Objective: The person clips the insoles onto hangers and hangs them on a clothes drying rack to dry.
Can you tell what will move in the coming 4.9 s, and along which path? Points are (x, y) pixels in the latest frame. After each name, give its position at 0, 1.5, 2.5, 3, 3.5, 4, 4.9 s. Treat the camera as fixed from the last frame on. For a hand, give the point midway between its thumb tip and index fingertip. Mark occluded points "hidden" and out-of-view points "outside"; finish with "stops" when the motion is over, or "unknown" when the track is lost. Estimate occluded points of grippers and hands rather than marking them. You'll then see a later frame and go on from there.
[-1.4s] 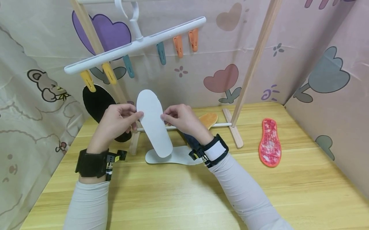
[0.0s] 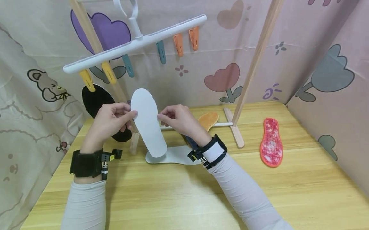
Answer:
white insole: (148, 123) (137, 120) (128, 121) stops
left hand: (137, 114) (124, 113) (114, 112) stops
right hand: (160, 119) (131, 92) (113, 77) (107, 71) (105, 66) (105, 66) (105, 69)

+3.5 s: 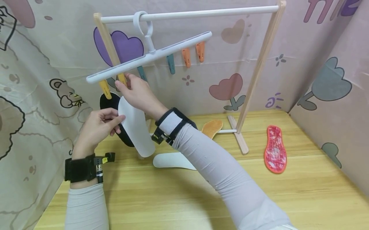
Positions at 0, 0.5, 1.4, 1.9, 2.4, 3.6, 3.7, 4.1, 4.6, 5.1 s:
white insole: (135, 127) (136, 127) (137, 126) (137, 126) (137, 124) (136, 120) stops
right hand: (121, 76) (121, 75) (122, 78) (121, 79) (121, 79) (121, 80) (121, 80) (121, 80) (125, 81) (129, 85)

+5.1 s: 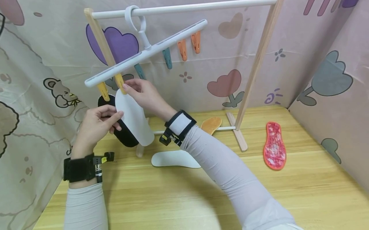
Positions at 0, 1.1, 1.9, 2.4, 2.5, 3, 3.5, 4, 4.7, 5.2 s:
left hand: (122, 113) (120, 118) (119, 118) (123, 119) (125, 119) (135, 121) (150, 125) (162, 131) (170, 135) (174, 132)
right hand: (124, 84) (139, 94) (155, 96) (165, 109) (167, 112) (177, 127) (187, 136) (192, 135) (198, 129) (200, 124)

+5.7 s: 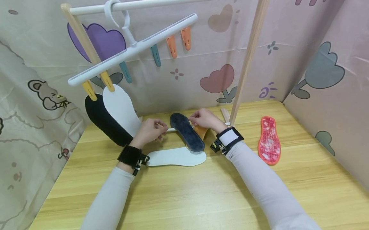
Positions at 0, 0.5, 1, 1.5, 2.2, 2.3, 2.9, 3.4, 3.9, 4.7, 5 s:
dark blue plush insole: (187, 132) (187, 132) (189, 131) (187, 131) (185, 129) (184, 129) (180, 127) (172, 123) (166, 119) (159, 117) (156, 117)
left hand: (169, 128) (171, 128) (173, 131) (174, 131) (174, 131) (174, 131) (171, 126) (165, 121) (161, 118) (157, 116) (155, 114)
right hand: (192, 120) (191, 122) (192, 122) (190, 123) (187, 122) (187, 121) (183, 118) (179, 115) (177, 112) (174, 110) (173, 110)

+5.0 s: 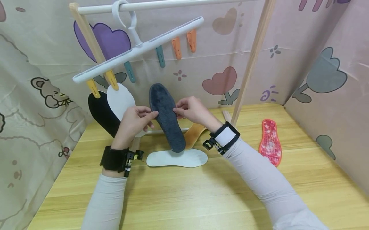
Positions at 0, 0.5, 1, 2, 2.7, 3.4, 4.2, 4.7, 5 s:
dark blue plush insole: (167, 118) (164, 116) (159, 115) (151, 114) (149, 115) stops
left hand: (157, 115) (152, 110) (147, 109) (139, 108) stops
right hand: (176, 111) (173, 112) (169, 112) (157, 96) (143, 80) (130, 66) (126, 63) stops

